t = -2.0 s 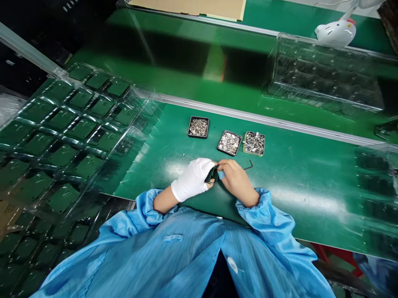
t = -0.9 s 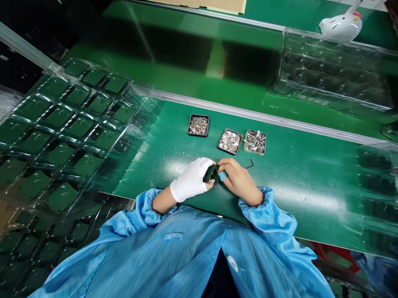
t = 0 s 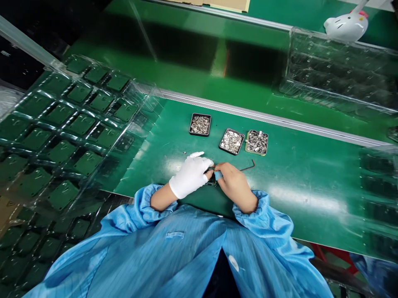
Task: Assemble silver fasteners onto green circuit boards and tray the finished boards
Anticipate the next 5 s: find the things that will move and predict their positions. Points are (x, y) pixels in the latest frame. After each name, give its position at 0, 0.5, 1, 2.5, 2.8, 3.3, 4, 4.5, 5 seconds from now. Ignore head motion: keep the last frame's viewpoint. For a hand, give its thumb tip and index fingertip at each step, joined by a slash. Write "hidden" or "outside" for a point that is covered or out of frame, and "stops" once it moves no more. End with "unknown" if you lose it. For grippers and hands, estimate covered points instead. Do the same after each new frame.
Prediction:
green circuit board: (212, 176) (212, 177) (221, 173) (216, 173) (217, 172) (220, 174) (218, 180) (219, 178) (222, 183)
black L-shaped hex key: (244, 169) (244, 169) (236, 171) (231, 171) (231, 172) (239, 173) (253, 173) stops
left hand: (211, 169)/(212, 170) (210, 169)/(210, 172) (221, 188)/(219, 164) (212, 181)/(214, 164) (213, 182)/(215, 164) (221, 188)/(221, 160) (219, 189)/(221, 167) (225, 166)/(221, 173) (224, 176)/(217, 187)
right hand: (222, 175)/(214, 172) (222, 176)/(214, 173) (242, 171)/(235, 167) (236, 174)/(229, 173) (237, 177)/(229, 175) (226, 181)/(224, 179) (272, 153)/(267, 152) (228, 176)/(222, 174) (228, 180)/(224, 178)

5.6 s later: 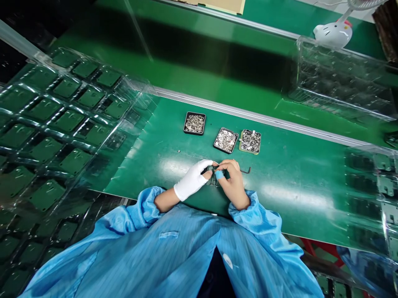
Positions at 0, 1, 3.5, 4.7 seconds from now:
green circuit board: (213, 175) (216, 171) (302, 108) (302, 108)
green circuit board: (116, 108) (116, 108) (215, 176) (215, 175)
left hand: (211, 171)/(217, 165) (211, 166)/(212, 157) unknown
right hand: (219, 170)/(217, 171) (226, 169)/(224, 164) (212, 183)/(207, 164) (219, 183)/(220, 185)

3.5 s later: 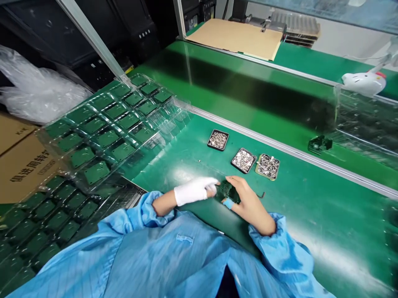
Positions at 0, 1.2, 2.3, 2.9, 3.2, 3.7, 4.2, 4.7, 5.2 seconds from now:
right hand: (224, 198)/(223, 178) (232, 198)/(232, 201) (234, 188)/(232, 190) (235, 188)/(232, 188) (234, 188)/(232, 189) (234, 189)/(232, 184) (231, 195)/(225, 186) (248, 165)/(241, 163) (240, 171)/(239, 172)

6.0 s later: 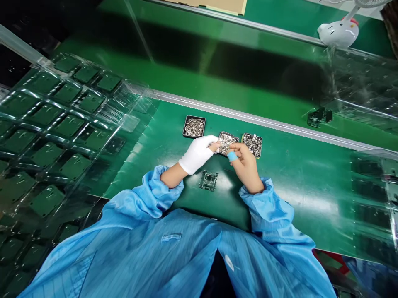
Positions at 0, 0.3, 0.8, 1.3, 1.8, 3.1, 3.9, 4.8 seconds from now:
black L-shaped hex key: (244, 179) (244, 179) (244, 179) (244, 179) (244, 179) (228, 172) (224, 171) (225, 173)
left hand: (221, 145)/(219, 151) (222, 161)/(220, 168) (212, 171)/(210, 176) (210, 186)/(212, 171) (209, 186)/(213, 172) (209, 184)/(212, 167) stops
right hand: (229, 153)/(228, 149) (224, 163)/(221, 162) (223, 175)/(217, 173) (218, 179)/(216, 180) (222, 180)/(214, 178) (238, 174)/(230, 172) (233, 179)/(224, 177) (233, 181)/(223, 180)

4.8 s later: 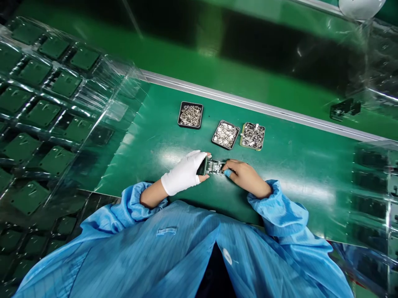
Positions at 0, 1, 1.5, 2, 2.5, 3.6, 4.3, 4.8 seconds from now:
green circuit board: (211, 166) (211, 167) (210, 168) (211, 166) (214, 172) (215, 175) (213, 171) (215, 169)
black L-shaped hex key: (224, 166) (225, 168) (223, 170) (248, 169) stops
left hand: (206, 175)/(211, 157) (206, 176)/(212, 158) (206, 177)/(210, 159) (213, 183)/(211, 153) (212, 181)/(217, 162) (211, 169)/(210, 167) (210, 165)/(216, 160) (211, 164)/(213, 153)
right hand: (232, 173)/(222, 172) (232, 175)/(223, 174) (231, 177)/(223, 174) (223, 169)/(222, 170) (263, 126)/(260, 125) (221, 168)/(217, 170) (219, 165)/(217, 166) (220, 164)/(220, 159)

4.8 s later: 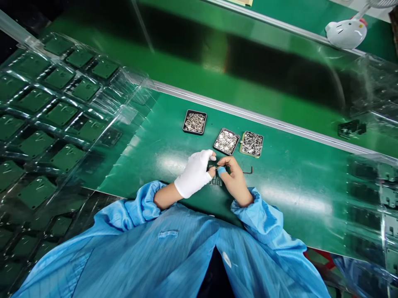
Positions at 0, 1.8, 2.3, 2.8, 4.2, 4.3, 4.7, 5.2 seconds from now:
green circuit board: (216, 173) (325, 118) stops
green circuit board: (84, 89) (88, 119) (215, 175) (215, 171) stops
left hand: (212, 168)/(215, 158) (99, 137)/(76, 111) (200, 171)/(205, 163) (189, 126)/(189, 128) (203, 143)/(203, 144) (213, 162)/(212, 163) (212, 183)/(209, 185) (217, 185)/(215, 158)

